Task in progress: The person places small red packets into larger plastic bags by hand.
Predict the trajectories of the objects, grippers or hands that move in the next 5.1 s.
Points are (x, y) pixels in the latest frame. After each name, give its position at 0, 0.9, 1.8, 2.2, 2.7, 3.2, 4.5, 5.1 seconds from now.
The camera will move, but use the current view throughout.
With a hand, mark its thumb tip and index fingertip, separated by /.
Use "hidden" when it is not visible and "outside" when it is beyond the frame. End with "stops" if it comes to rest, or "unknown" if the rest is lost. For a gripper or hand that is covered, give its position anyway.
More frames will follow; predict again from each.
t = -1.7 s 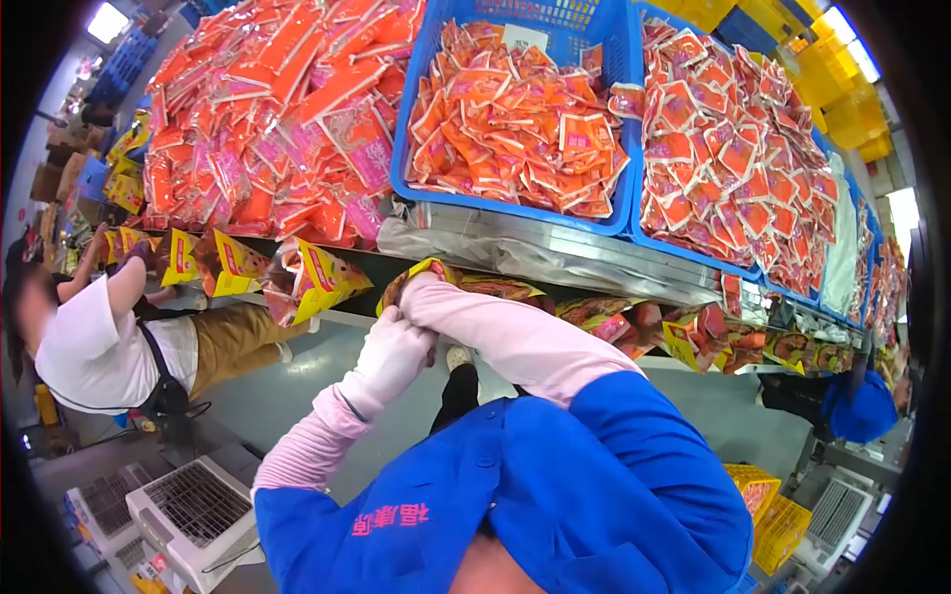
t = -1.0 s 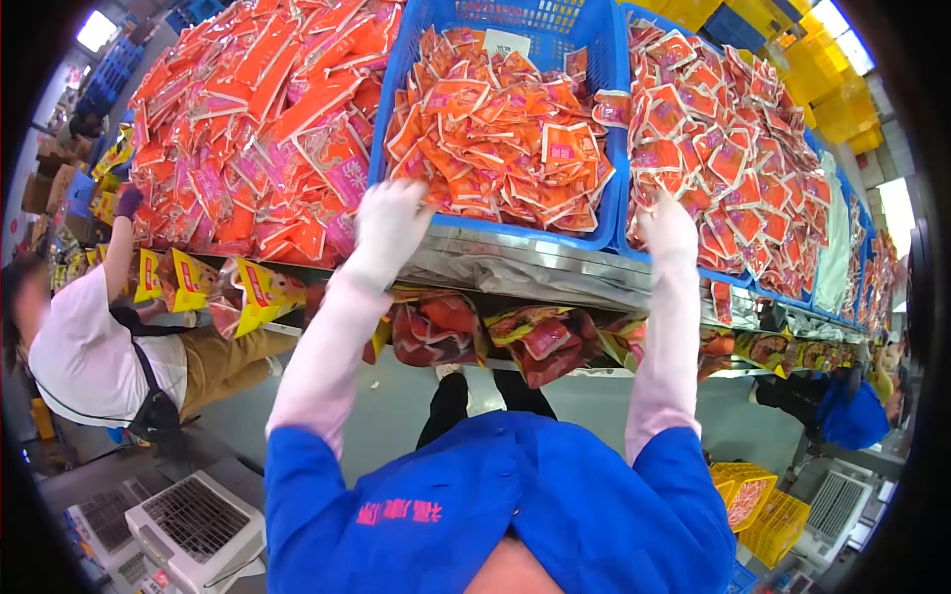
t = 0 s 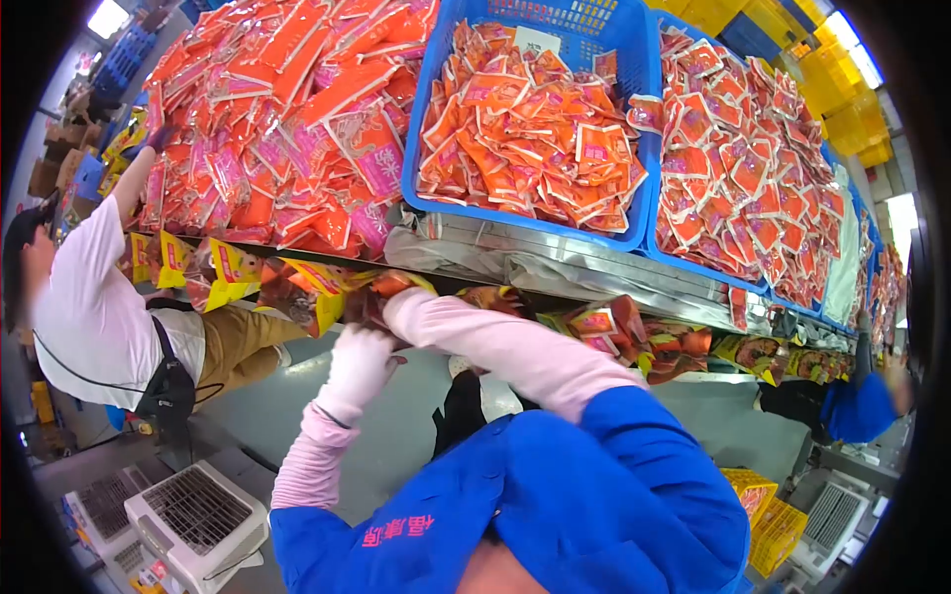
yellow printed plastic bag: (383, 297) (230, 289) (230, 289) (230, 289) hidden hidden hidden hidden
yellow printed plastic bag: (493, 301) (493, 301) (328, 301) (152, 308) (152, 308) (152, 308) hidden hidden
yellow printed plastic bag: (602, 327) (602, 327) (602, 327) (413, 305) (369, 304) (328, 303) hidden hidden
yellow printed plastic bag: hidden hidden hidden (505, 328) (505, 328) (505, 328) (327, 290) hidden
yellow printed plastic bag: hidden hidden hidden hidden (524, 389) (524, 389) (524, 389) (644, 337)
left hand: (400, 355)/(389, 350) (381, 315)/(385, 304) (321, 311)/(315, 311) (386, 325)/(384, 311) (358, 337)/(361, 333) (331, 337)/(329, 333) (324, 344)/(321, 335) (564, 179)/(559, 169)
right hand: (397, 325)/(393, 322) (543, 237)/(541, 210) (431, 253)/(438, 239) (668, 214)/(674, 212) (373, 281)/(372, 274) (328, 286)/(338, 268) (337, 318)/(335, 311) (648, 342)/(646, 335)

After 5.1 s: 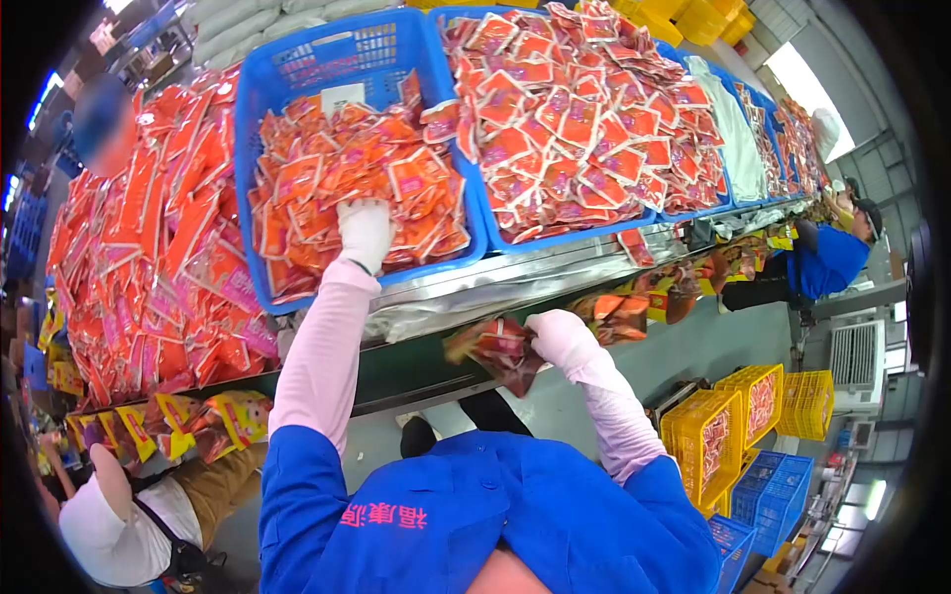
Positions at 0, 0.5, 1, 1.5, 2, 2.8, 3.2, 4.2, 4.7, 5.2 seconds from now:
yellow printed plastic bag: (498, 349) (499, 340) (429, 377) (396, 390) (310, 362) (310, 362) (310, 362) (310, 362) hidden hidden
yellow printed plastic bag: (612, 315) (612, 315) (612, 315) (612, 315) (479, 362) (411, 377) (411, 377) (411, 377) hidden hidden
yellow printed plastic bag: hidden hidden hidden hidden hidden (501, 355) (501, 355) (403, 388) (339, 394) (339, 394)
yellow printed plastic bag: hidden hidden hidden hidden hidden hidden hidden hidden (459, 357) (396, 374)
small orange-red packet: hidden (454, 304) (430, 387) hidden hidden hidden hidden hidden hidden hidden
white-edged red packet: hidden (525, 189) (442, 365) (408, 374) hidden hidden hidden hidden hidden hidden
small orange-red packet: hidden hidden hidden (388, 292) (489, 391) hidden hidden hidden hidden hidden
white-edged red packet: hidden hidden hidden hidden hidden hidden hidden hidden (521, 158) (404, 367)
left hand: (391, 225)/(384, 218) (436, 305)/(441, 302) (424, 404)/(424, 391) (393, 297)/(387, 288) (454, 392)/(463, 384) (437, 173)/(428, 152) (379, 226)/(382, 226) (398, 360)/(385, 352) (392, 284)/(403, 264) (391, 423)/(386, 415)
right hand: (533, 337)/(531, 331) (534, 198)/(536, 195) (458, 379)/(458, 368) (423, 377)/(422, 361) (509, 341)/(502, 321) (514, 205)/(527, 195) (468, 196)/(470, 191) (418, 354)/(415, 347) (518, 180)/(521, 173) (422, 407)/(426, 403)

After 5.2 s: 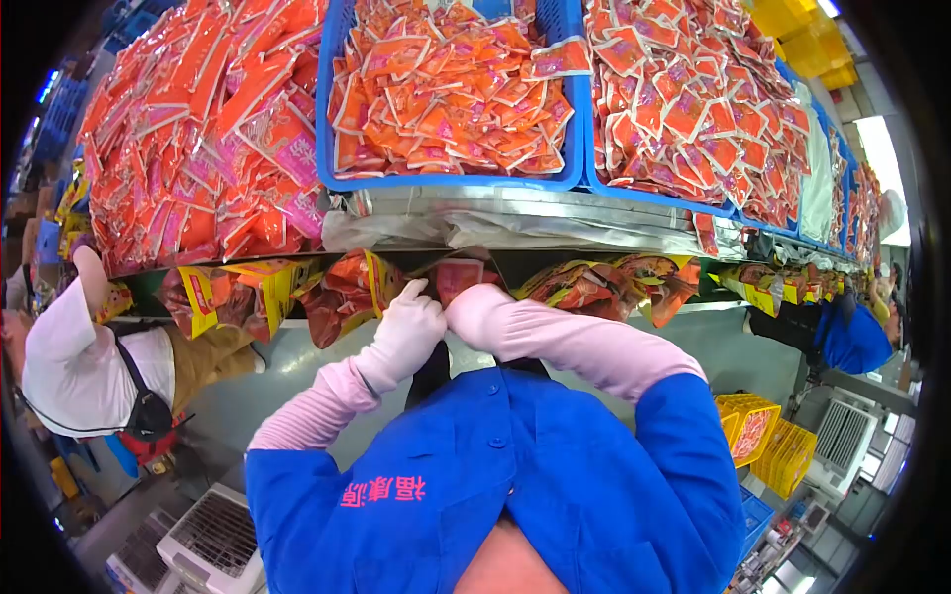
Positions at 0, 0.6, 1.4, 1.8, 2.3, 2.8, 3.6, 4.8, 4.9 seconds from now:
yellow printed plastic bag: (458, 282) (297, 294) (297, 294) (297, 294) (297, 294) hidden hidden hidden hidden
yellow printed plastic bag: (572, 290) (572, 290) (460, 300) (429, 298) (390, 299) (333, 302) hidden hidden hidden
yellow printed plastic bag: hidden (588, 280) (588, 280) (588, 280) (588, 280) (425, 296) hidden hidden hidden
yellow printed plastic bag: hidden hidden hidden hidden hidden (651, 287) (651, 287) (532, 302) (347, 297)
white-edged red packet: (559, 59) (521, 139) (451, 296) hidden hidden hidden hidden hidden hidden
left hand: (435, 333)/(433, 323) (460, 83)/(457, 67) (435, 346)/(439, 335) (415, 330)/(412, 321) (447, 127)/(441, 124) (427, 322)/(424, 310) (470, 136)/(464, 130) (518, 313)/(512, 307) (545, 232)/(535, 222)
right hand: (468, 325)/(473, 321) (559, 65)/(555, 60) (478, 309)/(475, 303) (423, 292)/(426, 281) (628, 126)/(631, 122) (444, 282)/(441, 276) (664, 126)/(669, 120) (600, 217)/(604, 212) (620, 155)/(622, 155)

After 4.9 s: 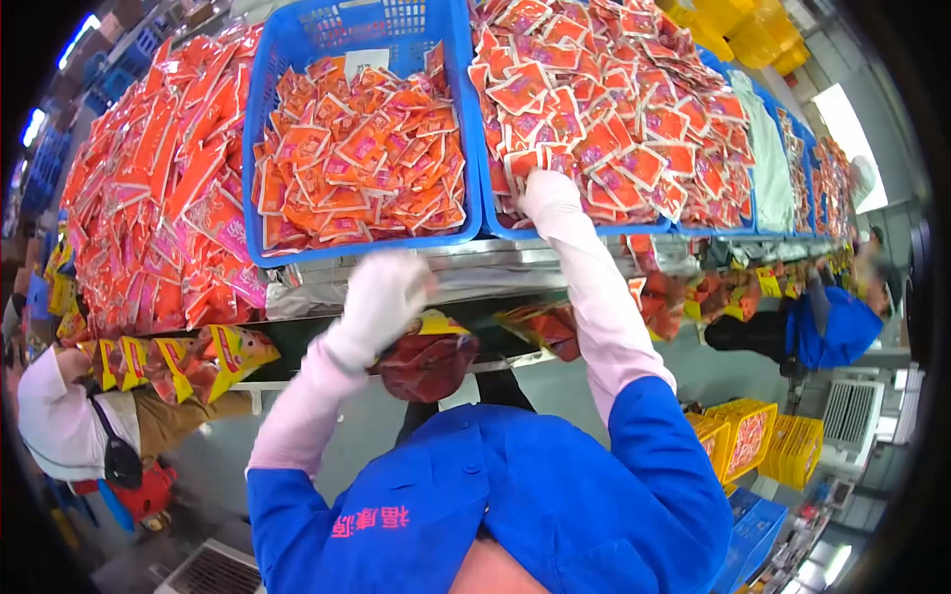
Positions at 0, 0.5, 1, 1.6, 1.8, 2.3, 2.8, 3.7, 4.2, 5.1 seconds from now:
yellow printed plastic bag: (545, 327) (545, 327) (481, 324) (439, 339) (439, 339) (439, 339) (439, 339) (439, 339) hidden hidden
yellow printed plastic bag: hidden (592, 315) (592, 315) (592, 315) (592, 315) (469, 321) (362, 329) stops
yellow printed plastic bag: hidden hidden hidden hidden hidden (569, 313) (569, 313) (470, 330) (446, 328) (363, 352)
yellow printed plastic bag: hidden hidden hidden hidden hidden hidden hidden (563, 320) (563, 320) (480, 338)
white-edged red packet: (523, 168) (582, 207) hidden hidden hidden hidden hidden hidden hidden hidden
white-edged red packet: hidden hidden hidden (511, 180) (532, 171) (466, 313) hidden hidden hidden hidden
left hand: (431, 290)/(421, 282) (432, 271)/(446, 263) (454, 371)/(447, 356) (421, 230)/(410, 227) (408, 202)/(397, 205) (457, 351)/(450, 337) (432, 238)/(422, 237) (457, 358)/(450, 340) (427, 353)/(412, 346) (445, 379)/(447, 374)
right hand: (520, 195)/(525, 195) (590, 223)/(584, 196) (457, 342)/(455, 329) (512, 197)/(526, 192) (530, 190)/(530, 186) (481, 340)/(486, 334) (503, 259)/(512, 257) (471, 339)/(470, 331) (506, 273)/(513, 272) (470, 369)/(469, 362)

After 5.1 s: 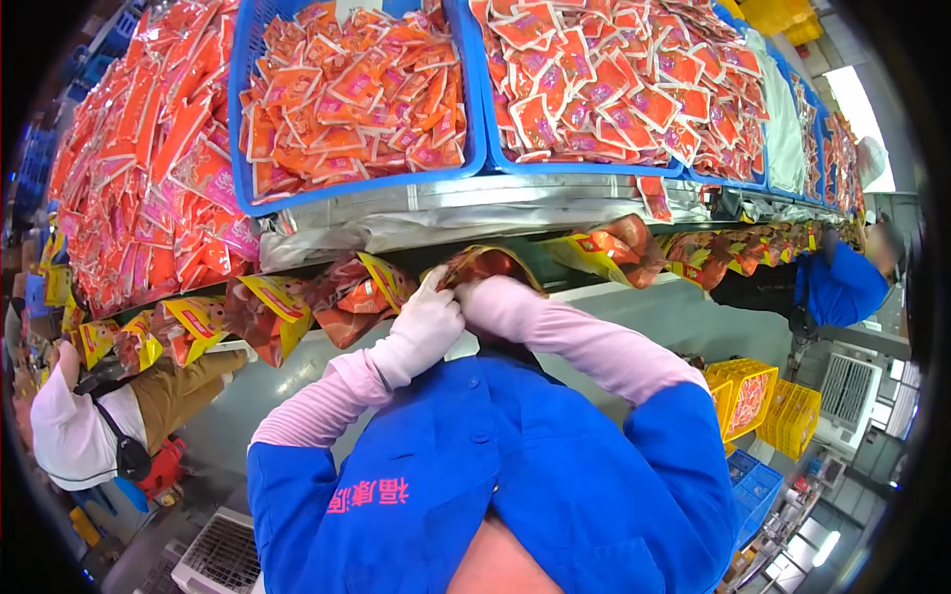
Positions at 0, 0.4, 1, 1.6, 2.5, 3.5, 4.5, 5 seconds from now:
yellow printed plastic bag: (487, 276) (463, 262) (463, 262) (463, 262) (463, 262) hidden hidden hidden
yellow printed plastic bag: (609, 252) (609, 252) (609, 252) (498, 256) (423, 284) (423, 284) hidden hidden
yellow printed plastic bag: hidden hidden hidden (621, 265) (578, 272) (475, 288) (475, 288) hidden
yellow printed plastic bag: hidden hidden hidden hidden hidden (576, 266) (500, 263) (269, 343)
left hand: (450, 323)/(451, 317) (440, 197)/(429, 193) (423, 152)/(418, 145) (466, 315)/(463, 309) (553, 302)/(566, 292) (438, 129)/(422, 129) (476, 305)/(470, 302) (421, 142)/(421, 136)
right hand: (476, 312)/(475, 304) (496, 193)/(500, 185) (523, 130)/(531, 116) (472, 300)/(476, 295) (616, 220)/(607, 195) (532, 116)/(553, 98) (463, 297)/(460, 286) (531, 134)/(536, 117)

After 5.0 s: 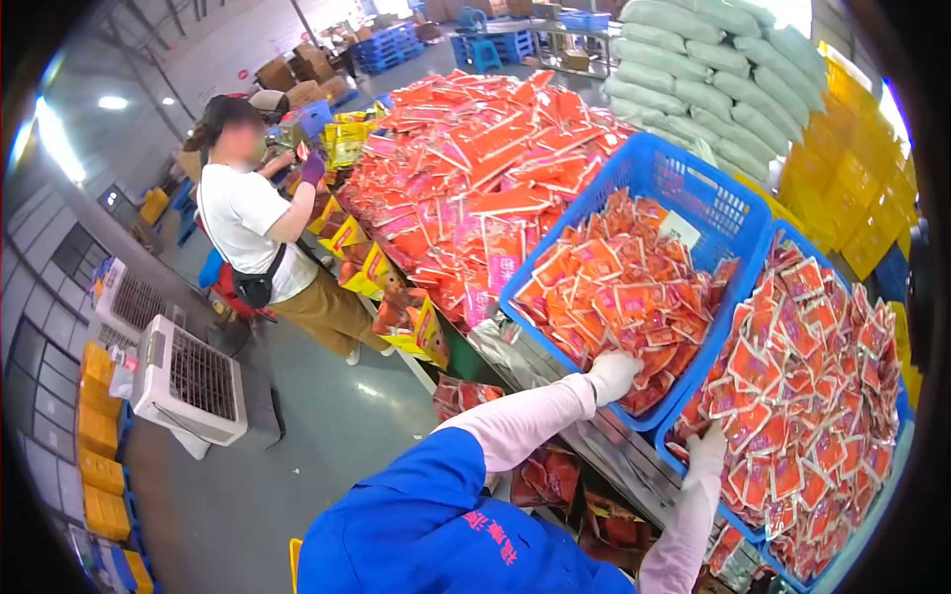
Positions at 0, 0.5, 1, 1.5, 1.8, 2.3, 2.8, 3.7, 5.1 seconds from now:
yellow printed plastic bag: hidden (572, 506) (557, 480) (539, 459) (539, 459) (539, 459) hidden hidden hidden
yellow printed plastic bag: hidden hidden hidden (658, 528) (658, 528) (538, 470) (537, 453) (537, 453) hidden
yellow printed plastic bag: hidden hidden hidden hidden hidden (612, 508) (612, 508) (535, 450) (493, 408)
yellow printed plastic bag: hidden hidden hidden hidden hidden hidden hidden (613, 518) (545, 450)
white-edged red packet: hidden hidden hidden hidden (680, 435) (540, 477) hidden hidden hidden
left hand: (628, 376)/(632, 371) (600, 484)/(617, 475) (526, 486)/(531, 485) (626, 407)/(622, 395) (656, 353)/(654, 342) (507, 485)/(527, 470) (620, 402)/(618, 391) (514, 467)/(523, 450) (596, 382)/(605, 376)
right hand: (694, 433)/(708, 423) (648, 506)/(662, 492) (540, 493)/(545, 485) (661, 446)/(666, 436) (682, 442)/(686, 439) (547, 485)/(550, 479) (677, 427)/(685, 419) (525, 458)/(528, 461) (529, 477)/(537, 471)

